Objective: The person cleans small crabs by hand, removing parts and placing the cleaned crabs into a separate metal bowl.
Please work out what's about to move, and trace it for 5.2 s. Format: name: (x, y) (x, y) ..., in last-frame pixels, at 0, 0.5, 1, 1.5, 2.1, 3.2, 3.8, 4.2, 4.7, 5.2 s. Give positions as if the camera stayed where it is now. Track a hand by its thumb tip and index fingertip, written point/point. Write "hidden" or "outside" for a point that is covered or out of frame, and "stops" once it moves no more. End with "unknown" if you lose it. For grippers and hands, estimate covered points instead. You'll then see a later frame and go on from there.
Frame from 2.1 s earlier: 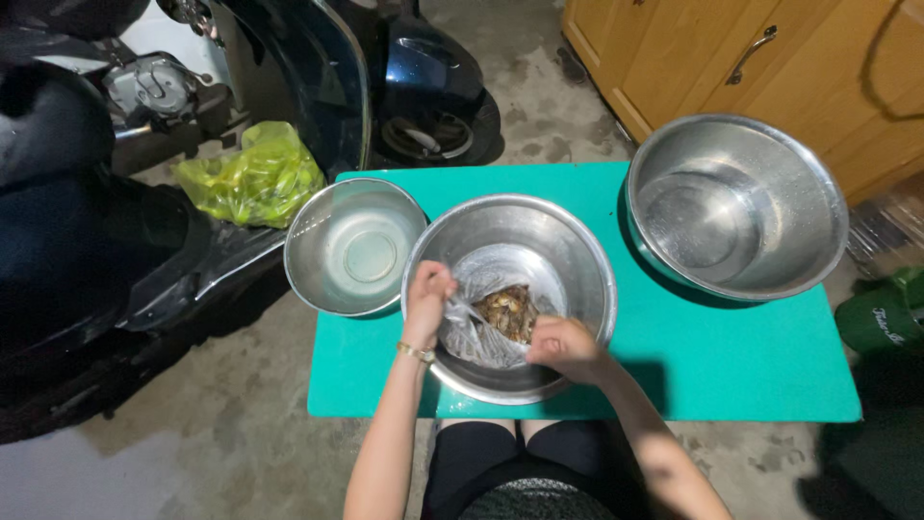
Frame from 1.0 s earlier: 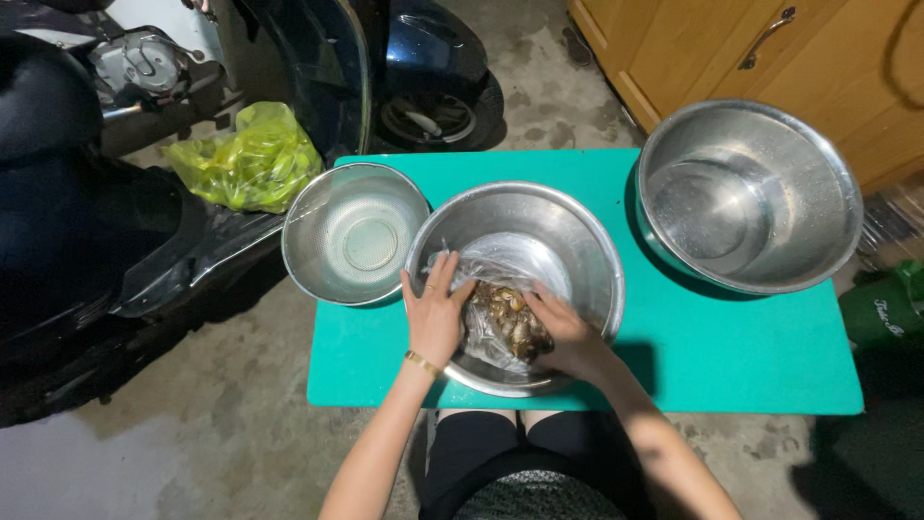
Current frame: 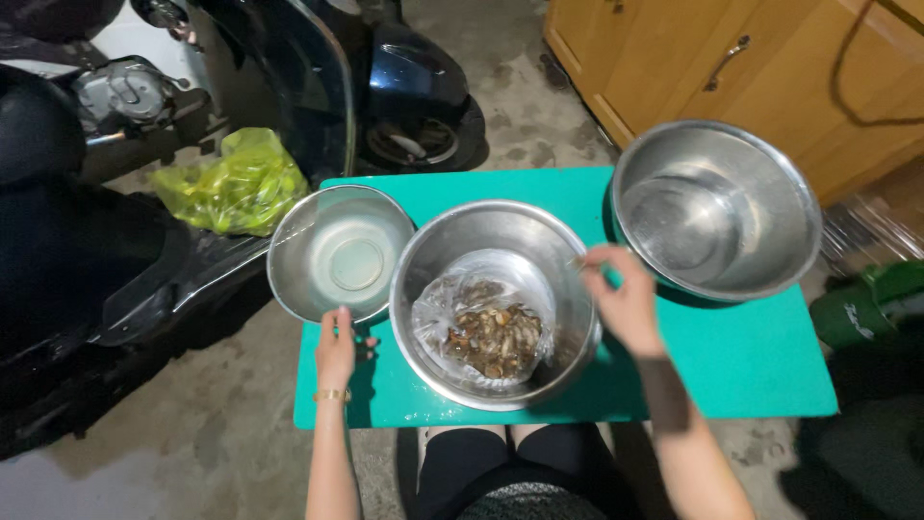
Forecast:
large steel basin: (716, 211) (718, 240) (736, 295) (677, 283) (611, 276) stops
round steel colander bowl: (342, 254) (354, 171) (707, 193) (657, 281) (599, 283) stops
small brown crab: (582, 263) (663, 288) (682, 343) (628, 347) (497, 317) (441, 296) (428, 284) (430, 288) (457, 265) (465, 319)
left hand: (347, 312)/(346, 312) (347, 241)/(339, 217) (614, 244)/(627, 217) (592, 293)/(603, 251) (499, 326)/(502, 293) (451, 305)/(447, 301) (436, 295)/(429, 292) (439, 297)/(432, 295) (468, 271)/(465, 264) (502, 245)/(489, 212)
right hand: (585, 275)/(588, 260) (651, 289)/(665, 291) (641, 342)/(653, 339) (590, 349)/(606, 342) (523, 327)/(519, 307) (467, 299)/(471, 295) (462, 294)/(453, 289) (463, 292)/(456, 287) (484, 314)/(476, 310) (534, 355)/(537, 370)

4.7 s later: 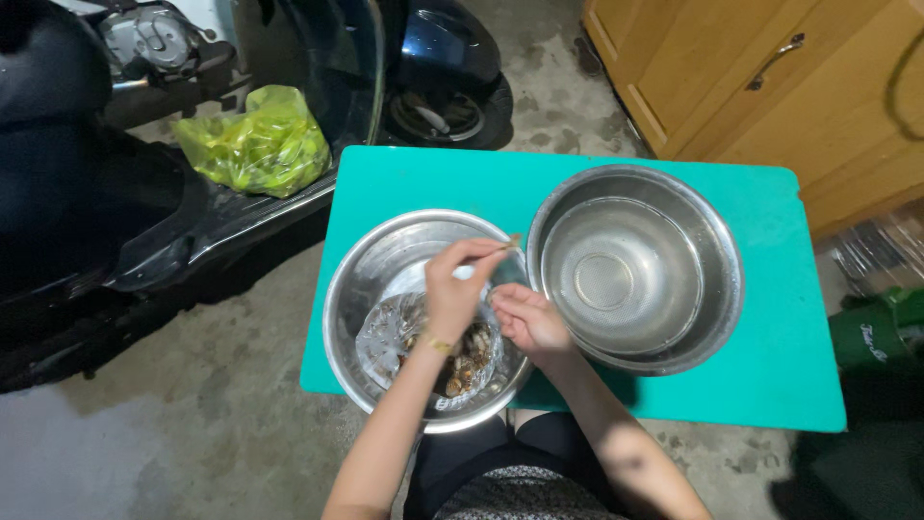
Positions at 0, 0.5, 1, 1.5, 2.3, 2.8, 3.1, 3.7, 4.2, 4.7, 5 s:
large steel basin: (432, 321) (432, 321) (432, 318) (447, 333) (624, 319) (632, 313) (637, 306) stops
large steel basin: (635, 269) (635, 269) (632, 255) (490, 147) (424, 262) (419, 298) stops
round steel colander bowl: (621, 276) (621, 276) (622, 264) (493, 153) (431, 263) (430, 298) stops
clear plastic bag of small crabs: (429, 350) (429, 350) (442, 352) (461, 352) (625, 342) (639, 336) (638, 327) stops
small brown crab: (513, 241) (491, 294) stops
small brown crab: hidden hidden hidden hidden hidden hidden hidden (617, 333) (542, 282) (497, 284) (472, 260)
left hand: (497, 253)/(494, 245) (529, 230)/(519, 195) (546, 201)/(525, 197) (420, 178)/(396, 166) (341, 293)/(333, 269) (340, 322)/(322, 297) (433, 294)/(421, 261) (617, 351)/(624, 302) (532, 304)/(527, 295) (478, 298)/(472, 289) (455, 278)/(451, 272)
right hand: (503, 299)/(495, 294) (553, 343)/(555, 357) (510, 361)/(523, 384) (538, 363)/(530, 372) (725, 325)/(719, 319) (743, 310)/(748, 319) (647, 324)/(638, 303) (650, 344)/(641, 341) (547, 305)/(550, 297) (509, 296)/(512, 296) (500, 290)/(486, 284)

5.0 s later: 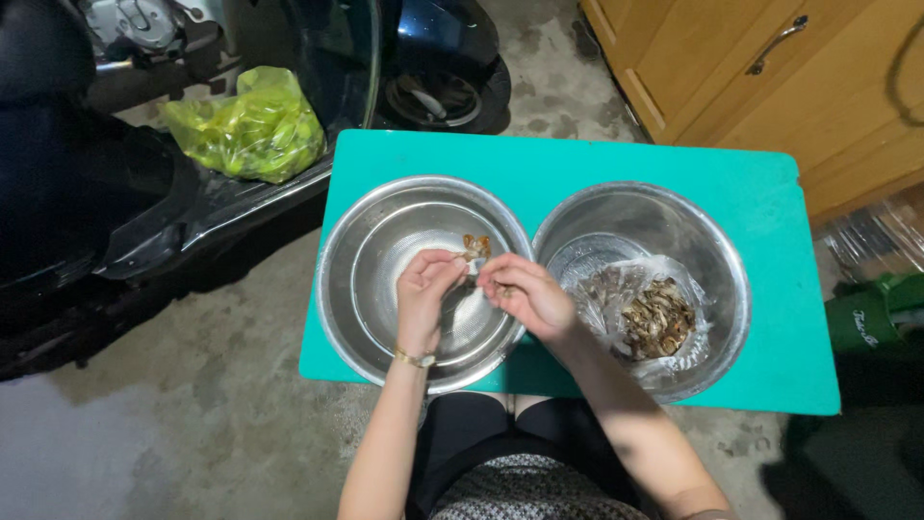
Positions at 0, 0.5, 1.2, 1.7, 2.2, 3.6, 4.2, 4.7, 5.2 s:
clear plastic bag of small crabs: (642, 313) (642, 313) (642, 313) (642, 313) (649, 316) (662, 321) stops
small brown crab: (475, 248) (464, 253) (470, 269) (425, 273) stops
small brown crab: hidden hidden hidden hidden hidden (648, 290) (650, 289) (524, 289) (455, 276)
left hand: (460, 266)/(456, 261) (459, 273)/(452, 268) (458, 277)/(454, 276) (417, 283)/(406, 261) (593, 338)/(613, 324) (656, 299)/(654, 285) (652, 293)/(653, 286) (510, 293)/(523, 281) (451, 293)/(467, 292)
right hand: (505, 277)/(491, 272) (485, 262)/(475, 258) (486, 270)/(484, 267) (572, 247)/(567, 242) (660, 245)/(651, 234) (673, 290)/(669, 286) (658, 302)/(666, 296) (550, 287)/(543, 293) (468, 274)/(462, 275)

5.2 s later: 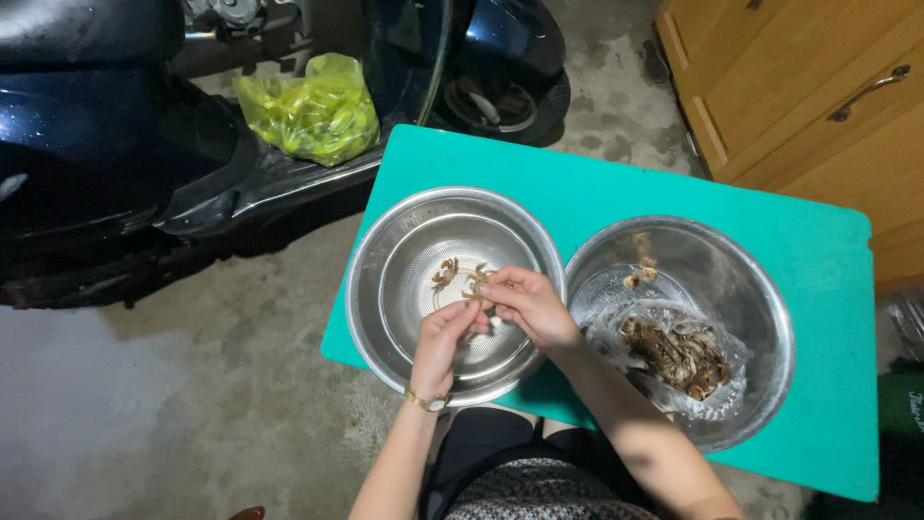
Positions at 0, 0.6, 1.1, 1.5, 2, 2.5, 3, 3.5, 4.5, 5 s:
small brown crab: hidden hidden hidden hidden (661, 341) (598, 310) (552, 314) (496, 312) hidden hidden
left hand: (471, 303)/(487, 304) (475, 306)/(490, 306) (613, 354)/(630, 344) (647, 331)/(640, 332) (652, 357)/(656, 337) (588, 316)/(590, 312) (544, 316)/(545, 312) (473, 301)/(482, 294) (539, 311)/(538, 292) (661, 347)/(660, 348)
right hand: (491, 288)/(485, 287) (550, 285)/(544, 275) (695, 309)/(697, 296) (728, 358)/(722, 350) (667, 346)/(668, 338) (601, 314)/(605, 310) (558, 317)/(555, 310) (537, 290)/(524, 274) (682, 291)/(684, 277) (738, 338)/(729, 327)

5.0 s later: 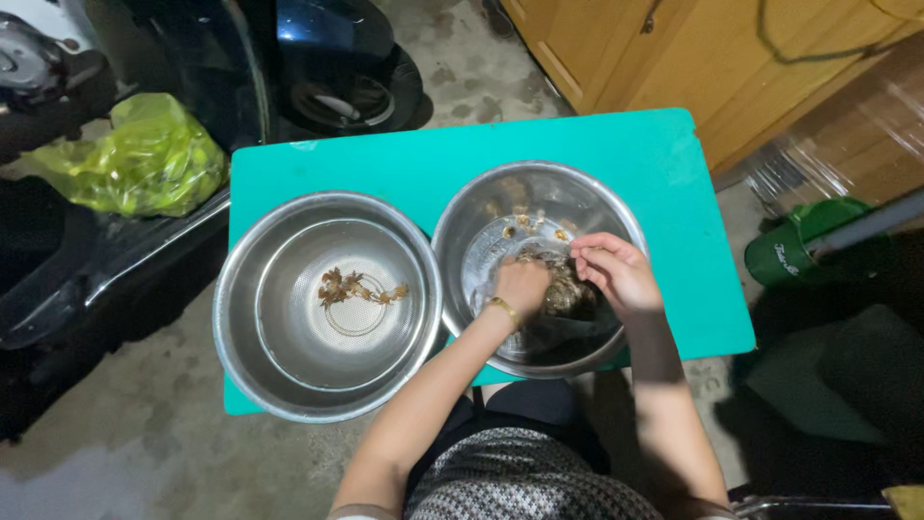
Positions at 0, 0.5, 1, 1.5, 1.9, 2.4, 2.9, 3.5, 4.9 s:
small brown crab: hidden (508, 265) (450, 259) (424, 257) (425, 262) (334, 326) stops
small brown crab: hidden hidden hidden hidden hidden hidden hidden (524, 261) (487, 265)
left hand: (541, 280)/(542, 282) (495, 267)/(489, 257) (435, 277)/(433, 270) (404, 272)/(403, 267) (407, 281)/(402, 276) (410, 278)/(406, 256) (547, 273)/(556, 263) (525, 278)/(516, 251) (485, 278)/(478, 261)
right hand: (588, 250)/(578, 243) (534, 275)/(530, 268) (456, 263)/(455, 257) (441, 265)/(424, 260) (439, 267)/(433, 267) (508, 257)/(499, 255) (600, 245)/(605, 254) (541, 272)/(538, 263) (510, 264)/(502, 266)

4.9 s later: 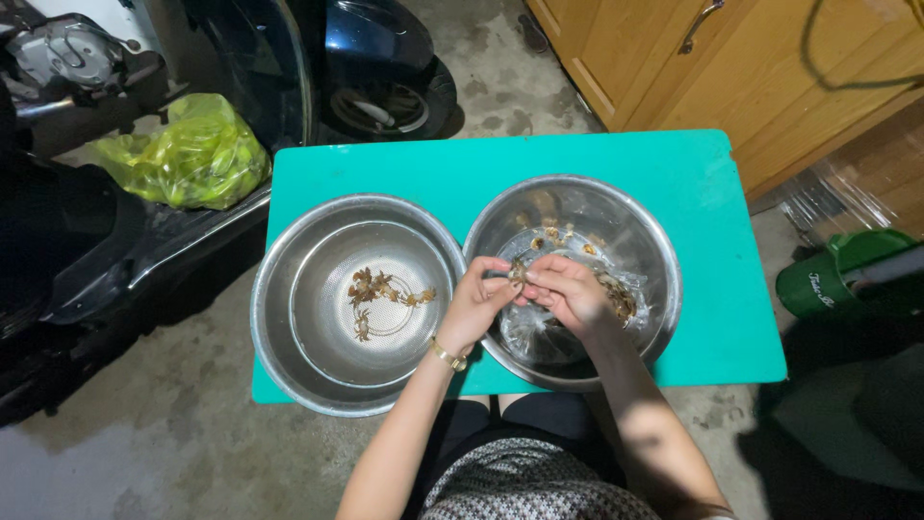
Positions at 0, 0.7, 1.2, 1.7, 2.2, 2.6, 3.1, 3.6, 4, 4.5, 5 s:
small brown crab: (518, 273) (436, 272) (399, 280) stops
small brown crab: hidden hidden hidden hidden (558, 292) (545, 287) (537, 286) (525, 289) (523, 292) hidden hidden
left hand: (515, 286)/(508, 269) (436, 277)/(434, 270) (462, 281)/(452, 251) (547, 304)/(550, 286) (546, 302)/(550, 288) (537, 294)/(538, 290) (515, 287)/(518, 282) (520, 291)/(532, 300) (520, 296)/(531, 300) (413, 278)/(409, 255) (561, 292)/(560, 293)
right hand: (540, 273)/(532, 275) (567, 229)/(569, 226) (591, 268)/(590, 265) (596, 293)/(591, 281) (569, 301)/(567, 292) (553, 295)/(553, 285) (565, 291)/(558, 289) (541, 283)/(535, 283) (538, 284)/(532, 285) (601, 261)/(601, 259) (617, 270)/(607, 264)

